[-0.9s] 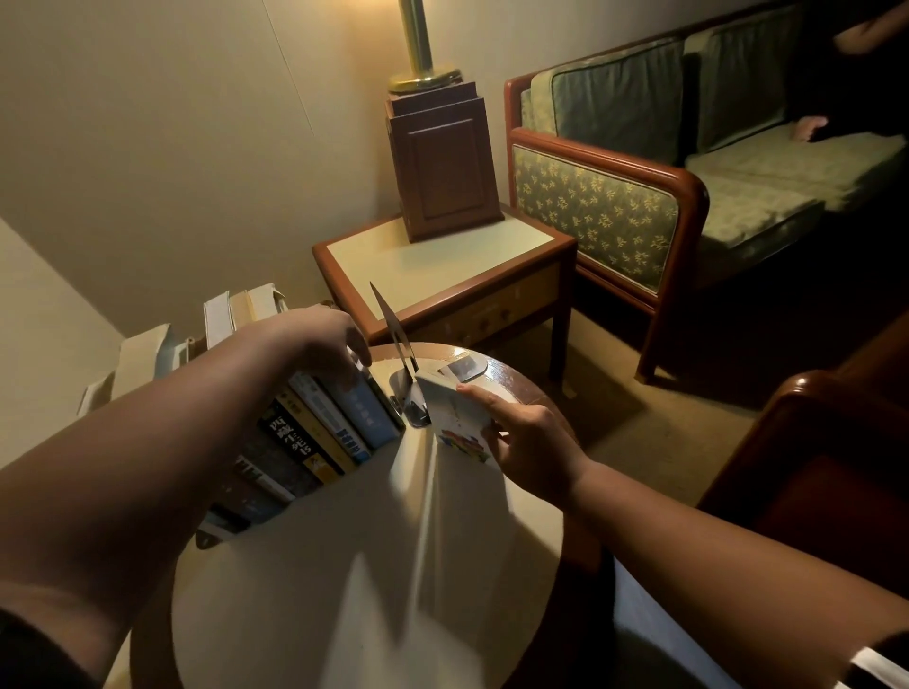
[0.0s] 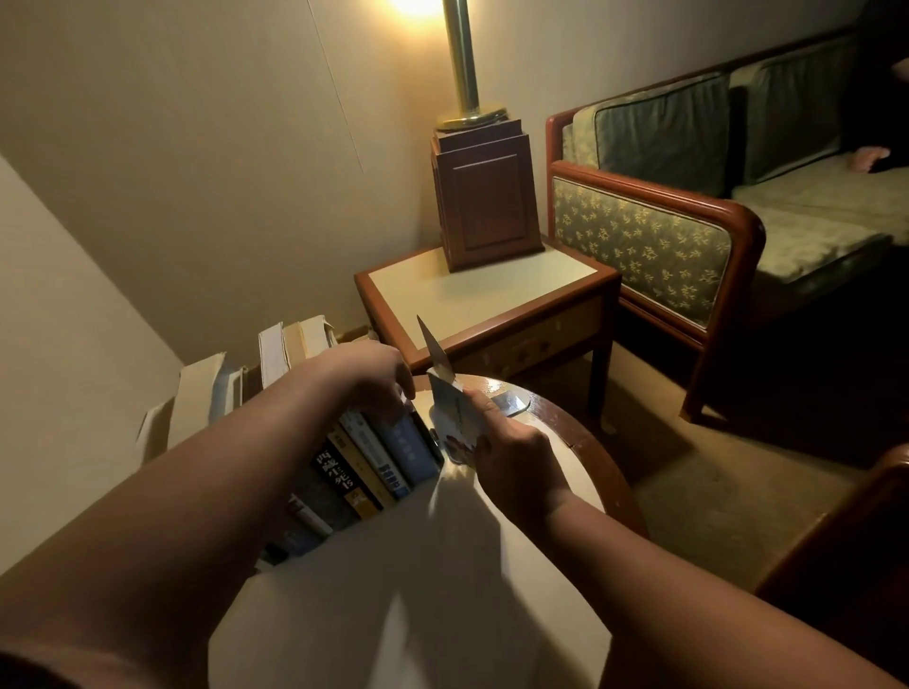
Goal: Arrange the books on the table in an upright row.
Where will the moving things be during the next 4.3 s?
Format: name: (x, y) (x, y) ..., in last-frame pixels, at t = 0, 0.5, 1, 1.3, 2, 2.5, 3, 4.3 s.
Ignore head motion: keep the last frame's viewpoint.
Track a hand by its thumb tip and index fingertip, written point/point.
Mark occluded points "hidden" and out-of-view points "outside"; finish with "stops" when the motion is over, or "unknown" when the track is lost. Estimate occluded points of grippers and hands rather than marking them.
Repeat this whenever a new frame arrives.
thin white book with illustrated cover: (453, 420) (432, 407) (424, 413) (419, 407) (420, 403) (419, 395) (414, 392) (407, 388)
left hand: (396, 416)/(415, 398) (398, 415)/(415, 395) (406, 404)/(417, 370) (389, 411)/(410, 371) (390, 401)/(408, 346) (340, 510)/(373, 458) (335, 504)/(366, 456) (308, 512)/(345, 459)
right hand: (469, 440)/(465, 386) (439, 436)/(440, 391) (429, 436)/(429, 419) (414, 461)/(418, 423) (407, 477)/(429, 411) (403, 438)/(441, 396) (403, 429)/(423, 385) (382, 453)/(422, 390)

